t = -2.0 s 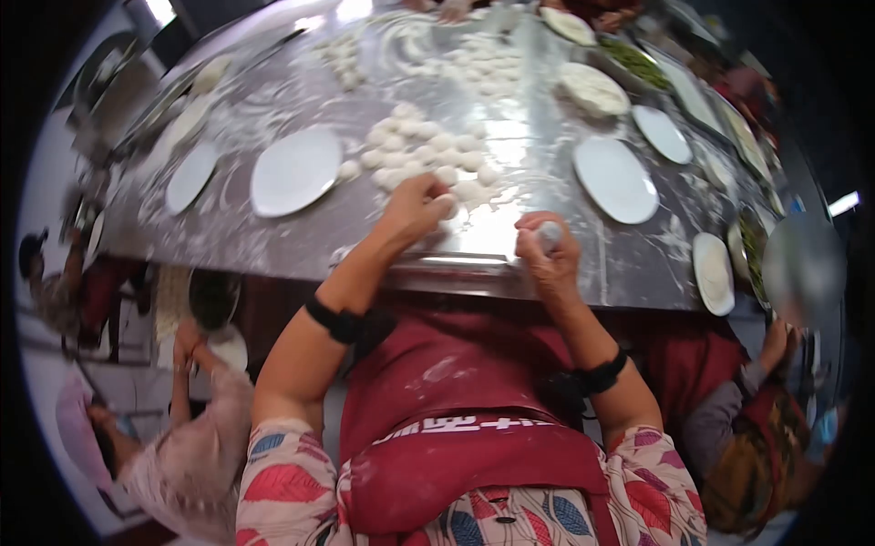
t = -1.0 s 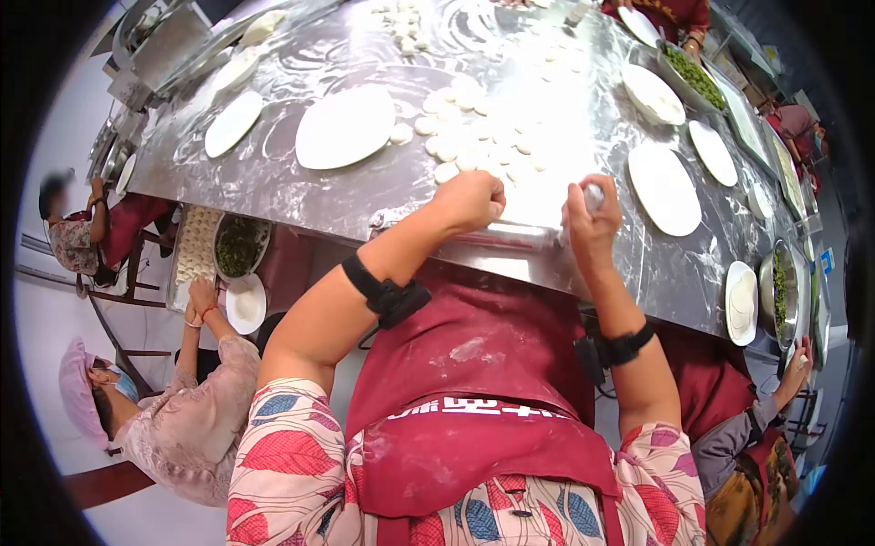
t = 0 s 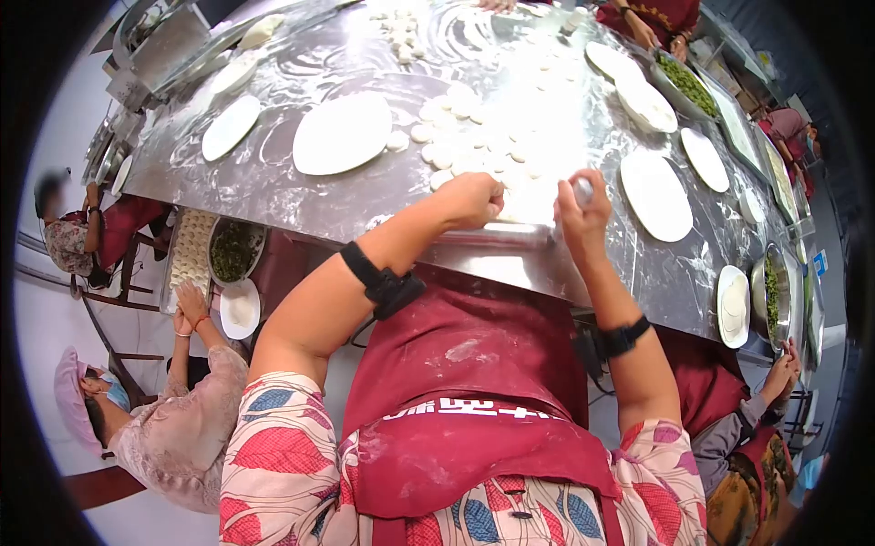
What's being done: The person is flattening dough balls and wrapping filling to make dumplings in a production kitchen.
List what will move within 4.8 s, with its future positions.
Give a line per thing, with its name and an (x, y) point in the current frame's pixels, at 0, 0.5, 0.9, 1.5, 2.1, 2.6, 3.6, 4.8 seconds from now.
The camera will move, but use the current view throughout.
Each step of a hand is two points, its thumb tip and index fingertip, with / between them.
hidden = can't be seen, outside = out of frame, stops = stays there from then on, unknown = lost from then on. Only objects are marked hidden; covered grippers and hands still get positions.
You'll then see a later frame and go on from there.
metal dough roller with handle: (481, 235) (482, 233) (479, 259) (480, 229) (481, 231) (481, 236) (479, 234) (474, 264)
white dough piece: (505, 213) (506, 214) (504, 230) (509, 209) (515, 211) (518, 214) (514, 212) (514, 238)
left hand: (493, 212)/(492, 209) (495, 209)/(493, 204) (494, 221)/(492, 217) (501, 209)/(499, 201) (506, 207)/(504, 206) (515, 213)/(509, 210) (508, 210)/(507, 208) (507, 227)/(508, 219)
right hand: (562, 182)/(572, 181) (560, 177)/(569, 176) (566, 226)/(576, 224) (560, 175)/(568, 174) (560, 173)/(568, 172) (562, 180)/(571, 180) (562, 181)/(572, 180) (563, 248)/(576, 246)

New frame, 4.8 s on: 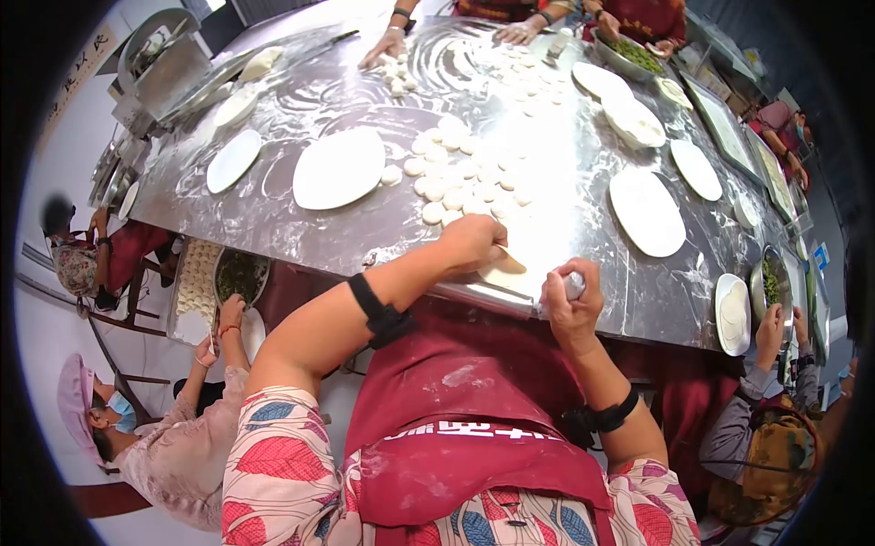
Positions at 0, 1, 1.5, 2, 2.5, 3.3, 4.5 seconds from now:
metal dough roller with handle: (465, 292) (455, 281) (458, 278) (467, 284) (470, 287) (473, 268) (471, 272)
white dough piece: (505, 265) (334, 171) stops
white dough piece: (391, 175) (391, 175) (389, 185) (486, 193) (485, 228) (502, 246) (494, 247)
left hand: (498, 255)/(499, 247) (334, 156)/(323, 149) (390, 173)/(396, 169) (482, 201)/(486, 185) (482, 230)/(480, 217) (497, 248)/(495, 243) (483, 246)/(483, 243)
right hand: (550, 273)/(563, 269) (554, 249)/(565, 245) (555, 250)/(565, 246) (553, 256)/(566, 251) (552, 262)/(564, 257) (548, 218)/(558, 209) (551, 223)/(559, 218)

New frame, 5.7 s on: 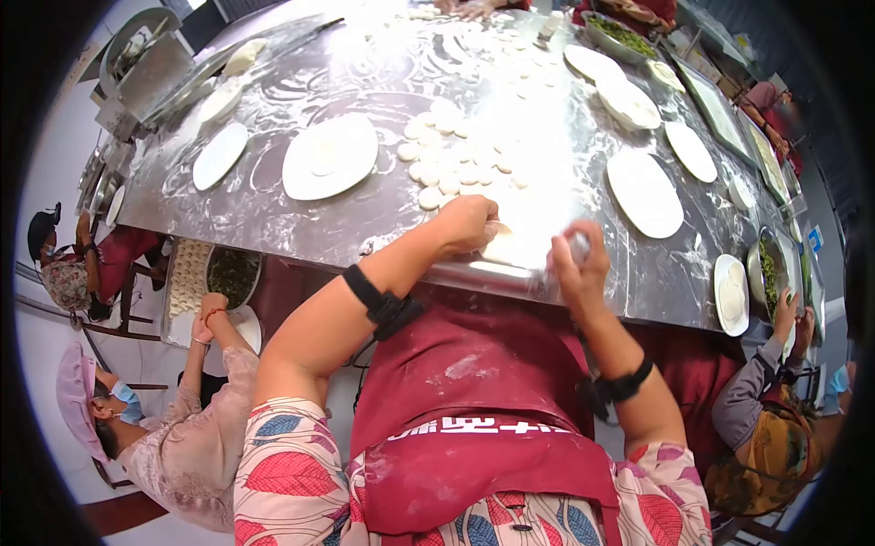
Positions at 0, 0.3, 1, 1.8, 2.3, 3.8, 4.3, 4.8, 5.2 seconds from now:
metal dough roller with handle: (468, 274) (475, 237) (472, 275) (473, 242) (469, 241) (471, 277) (471, 279) (472, 266) (473, 269)
white dough piece: (500, 244) (509, 217) (499, 240) (502, 226) (497, 222) (344, 161) stops
white dough piece: hidden hidden hidden hidden hidden (456, 219) (483, 235) (485, 235) (491, 239)
left hand: (492, 229)/(487, 227) (498, 217)/(494, 216) (491, 228)/(490, 224) (499, 216)/(494, 216) (488, 216)/(486, 216) (458, 214)/(456, 197) (484, 240)/(475, 218) (482, 229)/(480, 225) (486, 225)/(486, 222)
right hand: (557, 237)/(566, 231) (543, 180)/(553, 174) (556, 241)/(565, 234) (545, 180)/(555, 176) (544, 178)/(556, 173) (554, 247)/(566, 241) (554, 245)/(566, 240) (554, 208)/(563, 204) (556, 226)/(564, 222)

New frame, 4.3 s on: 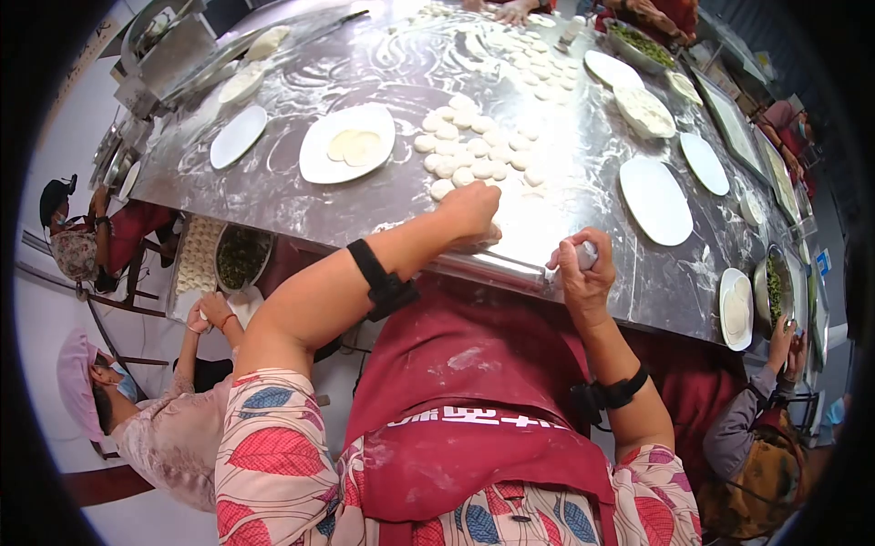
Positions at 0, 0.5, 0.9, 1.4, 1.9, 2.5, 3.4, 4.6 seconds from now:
metal dough roller with handle: (479, 270) (481, 258) (481, 261) (478, 267) (482, 265) (482, 239) (480, 259) (467, 262)
white dough piece: (494, 229) (495, 228) (499, 232) (506, 234) (509, 237) (513, 221) (511, 227) (411, 128)
left hand: (495, 234)/(486, 212) (492, 224)/(491, 219) (497, 220)/(497, 217) (495, 222)/(494, 218) (495, 228)/(497, 224) (500, 219)/(495, 215) (501, 224)/(501, 221) (412, 119)/(410, 118)
right hand: (563, 242)/(574, 238) (564, 206)/(574, 203) (565, 224)/(574, 220) (564, 241)/(575, 232) (563, 238)/(575, 231) (560, 188)/(570, 182) (564, 223)/(575, 219) (564, 240)/(576, 233)

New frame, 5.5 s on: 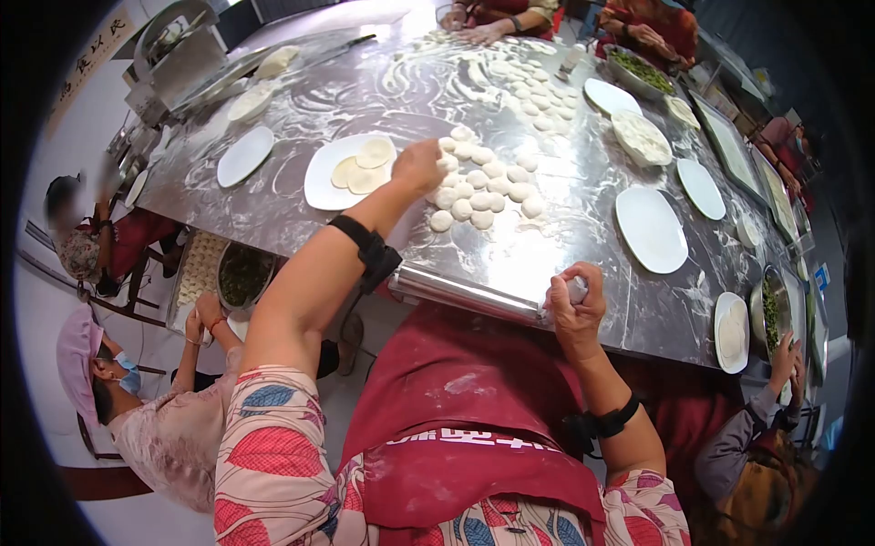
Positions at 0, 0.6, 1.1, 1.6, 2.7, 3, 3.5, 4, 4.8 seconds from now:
metal dough roller with handle: (472, 296) (478, 299) (476, 285) (475, 296) (474, 281) (474, 295) (483, 299) (474, 286) (480, 258)
white dough piece: (446, 164) (510, 240) (500, 256) (499, 265) (498, 260) (499, 266) (533, 241) (511, 257) (511, 242)
left hand: (449, 172)/(438, 160) (511, 227)/(509, 219) (496, 248)/(494, 245) (493, 253)/(490, 248) (490, 253)/(491, 249) (496, 255)/(495, 248) (523, 233)/(520, 227) (507, 246)/(502, 244) (503, 240)/(494, 239)
right hand: (555, 279)/(567, 272) (556, 275)/(569, 269) (555, 239)/(565, 239) (557, 264)/(568, 257) (556, 240)/(568, 234) (558, 268)/(569, 263) (555, 274)/(569, 269) (557, 250)/(569, 243) (548, 207)/(561, 197)

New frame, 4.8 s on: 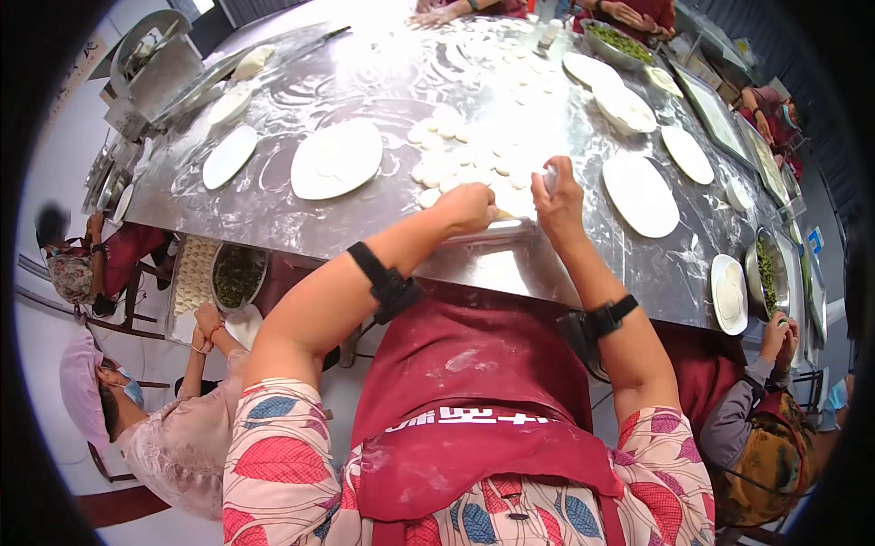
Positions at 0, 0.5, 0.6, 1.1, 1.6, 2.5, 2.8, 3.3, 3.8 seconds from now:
metal dough roller with handle: (472, 232) (471, 231) (472, 238) (468, 238) (465, 231) (457, 267) (465, 271) (474, 252) (473, 236)
white dough piece: (502, 214) (507, 214) (511, 219) (506, 219) (495, 211) (331, 162) stops
white dough piece: (429, 198) (429, 198) (429, 198) (429, 198) (429, 198) (429, 198) (436, 200) (502, 224) (500, 218)
left hand: (493, 213)/(484, 213) (498, 213)/(494, 212) (500, 215)/(494, 216) (500, 216)/(494, 214) (491, 211)/(485, 213) (394, 184)/(385, 187) (443, 203)/(421, 193) (495, 226)/(494, 222) (493, 217)/(489, 215)
right hand: (535, 177)/(547, 166) (533, 175)/(547, 165) (537, 181)/(551, 171) (538, 183)/(550, 172) (539, 177)/(549, 168) (548, 243)/(560, 234) (548, 245)/(561, 238) (544, 190)/(549, 198) (536, 172)/(544, 182)

